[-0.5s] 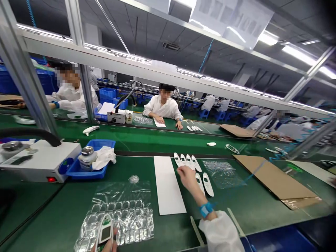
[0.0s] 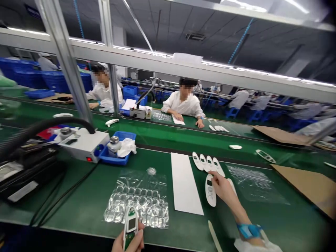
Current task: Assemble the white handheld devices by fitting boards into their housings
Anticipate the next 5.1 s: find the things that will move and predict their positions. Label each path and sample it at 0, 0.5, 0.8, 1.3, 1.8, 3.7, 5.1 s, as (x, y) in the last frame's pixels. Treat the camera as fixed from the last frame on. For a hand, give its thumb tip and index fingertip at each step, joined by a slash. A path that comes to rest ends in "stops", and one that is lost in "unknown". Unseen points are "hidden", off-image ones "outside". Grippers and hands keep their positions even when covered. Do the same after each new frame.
white thermometer body with green circuit board: hidden hidden (126, 231) (130, 231) (131, 230) outside outside
white oval front cover with display window: (211, 190) (174, 214) (136, 238) (140, 242) (141, 241) outside outside
small clear display lens: hidden hidden (157, 192) (145, 218) (143, 220) outside outside
right hand: (211, 179)/(206, 174) (155, 191)/(153, 195) (157, 190)/(157, 195) (150, 207)/(152, 217) (147, 215)/(148, 220) outside outside

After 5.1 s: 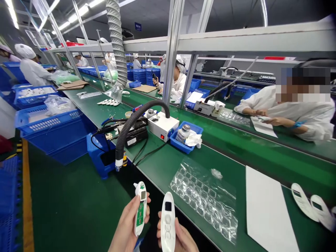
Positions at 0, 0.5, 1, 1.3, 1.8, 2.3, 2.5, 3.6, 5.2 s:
white thermometer body with green circuit board: (140, 208) (167, 216) (172, 213) (167, 212) (157, 195) (147, 190) (144, 189) (158, 212) hidden
white oval front cover with display window: (168, 223) (173, 218) (185, 227) (185, 225) (170, 203) (159, 195) (156, 193) (171, 221) hidden
white wiping cloth: (194, 139) (194, 139) (194, 139) (194, 139) (194, 139) (191, 130) (184, 131) (176, 212) (194, 142)
small clear display lens: (168, 206) (178, 208) (189, 209) (188, 207) (171, 188) (160, 182) (158, 180) (173, 202) hidden
left hand: (142, 195)/(147, 194) (175, 213)/(172, 206) (175, 205)/(174, 203) (185, 220)/(177, 215) (169, 197)/(165, 193) unknown
right hand: (177, 217)/(161, 216) (174, 231)/(167, 212) (195, 231)/(180, 213) (196, 227)/(179, 214) (199, 148)/(198, 147) (195, 126)/(193, 125) (186, 126)/(185, 127) (186, 215)/(178, 225) (206, 143)/(202, 142)

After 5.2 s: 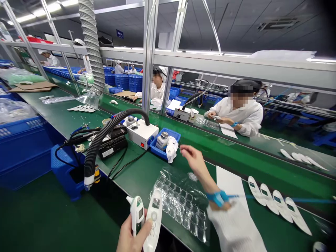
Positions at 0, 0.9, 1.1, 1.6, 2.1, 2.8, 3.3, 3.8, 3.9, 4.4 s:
white thermometer body with green circuit board: hidden (208, 223) (211, 225) (231, 248) outside (245, 216) (253, 237) (249, 239) (248, 238) (244, 231)
white oval front cover with display window: hidden (214, 232) (216, 232) outside outside (248, 220) (254, 238) (249, 239) (249, 239) (246, 234)
small clear display lens: hidden hidden hidden hidden hidden hidden (246, 222) (242, 224) (242, 224) (238, 223)
right hand: (181, 150)/(178, 148) (201, 239)/(196, 224) (204, 238)/(196, 221) (234, 248)/(215, 229) (253, 238)/(240, 229) (258, 212)/(260, 218) (258, 228)/(263, 239) (250, 224)/(252, 232) (249, 224)/(251, 232) (245, 220)/(247, 226)

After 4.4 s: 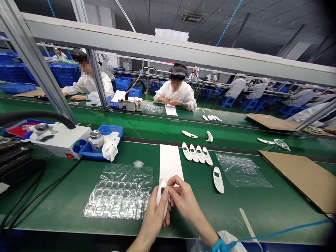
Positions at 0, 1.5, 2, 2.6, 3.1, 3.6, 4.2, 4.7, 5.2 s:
white thermometer body with green circuit board: (161, 197) (140, 121) stops
white oval front cover with display window: (164, 198) (142, 121) stops
white thermometer body with green circuit board: (209, 137) (194, 132) (171, 126) (115, 204) (123, 222) (113, 222) (62, 232) (51, 239) (70, 233)
white oval front cover with display window: (190, 134) (176, 133) (167, 135) (144, 226) (142, 237) (133, 242) (104, 229) (97, 233) (108, 233)
small clear display lens: hidden hidden hidden hidden hidden hidden hidden (134, 186) (118, 210)
right hand: (167, 185)/(169, 189) (182, 132)/(185, 131) (174, 133)/(172, 134) (157, 203)/(147, 207) (147, 206)/(147, 204) (134, 215)/(133, 228) (138, 163)/(139, 168) (136, 184)/(136, 189) (124, 202)/(125, 210)

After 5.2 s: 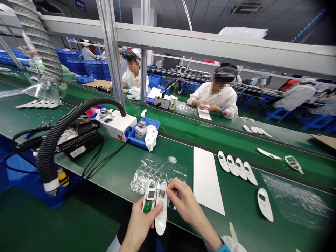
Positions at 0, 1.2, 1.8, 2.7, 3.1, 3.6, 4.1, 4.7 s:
white thermometer body with green circuit board: (150, 197) (132, 202) (55, 216) (31, 233) (51, 212) (73, 230) (87, 226) (123, 216)
white oval front cover with display window: (161, 209) (147, 211) (95, 211) (51, 218) (73, 217) (105, 236) (115, 231) (128, 220)
small clear display lens: (163, 193) (147, 196) (91, 202) (47, 210) (69, 208) (106, 215) (115, 211) hidden
left hand: (163, 202)/(157, 209) (147, 209)/(141, 203) (51, 206)/(62, 202) (22, 224)/(41, 221) (42, 202)/(61, 200) (72, 218)/(84, 209) (86, 215)/(95, 207) (129, 211)/(128, 202)
right hand: (168, 188)/(169, 196) (147, 203)/(144, 212) (96, 191)/(93, 207) (54, 201)/(45, 219) (72, 202)/(71, 214) (111, 222)/(100, 229) (123, 216)/(109, 223) (124, 229)/(126, 210)

